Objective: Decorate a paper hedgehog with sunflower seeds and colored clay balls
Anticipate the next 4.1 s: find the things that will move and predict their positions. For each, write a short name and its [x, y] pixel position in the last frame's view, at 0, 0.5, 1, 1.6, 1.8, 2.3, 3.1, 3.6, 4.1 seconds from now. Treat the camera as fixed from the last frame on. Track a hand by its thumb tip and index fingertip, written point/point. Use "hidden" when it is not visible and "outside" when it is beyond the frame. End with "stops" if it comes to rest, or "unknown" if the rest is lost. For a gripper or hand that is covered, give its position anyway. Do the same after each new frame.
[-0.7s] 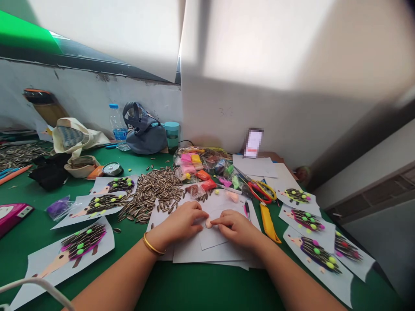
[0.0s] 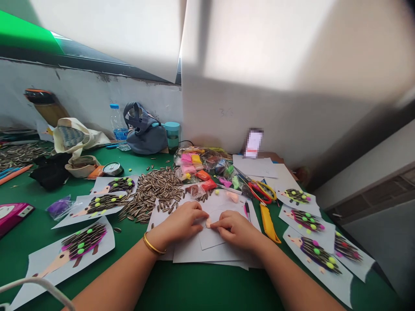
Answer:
left hand: [201, 228]/[210, 219] [201, 228]/[210, 219] [201, 228]/[210, 219] [200, 228]/[209, 219] [200, 229]/[209, 219] [200, 228]/[208, 220] [200, 229]/[208, 219] [201, 229]/[209, 219] [196, 208]/[201, 207]
right hand: [219, 229]/[208, 228] [216, 231]/[204, 229] [216, 229]/[204, 228] [217, 228]/[206, 226] [217, 226]/[207, 225] [218, 224]/[207, 222] [214, 232]/[203, 230] [220, 227]/[211, 226] [221, 221]/[218, 223]

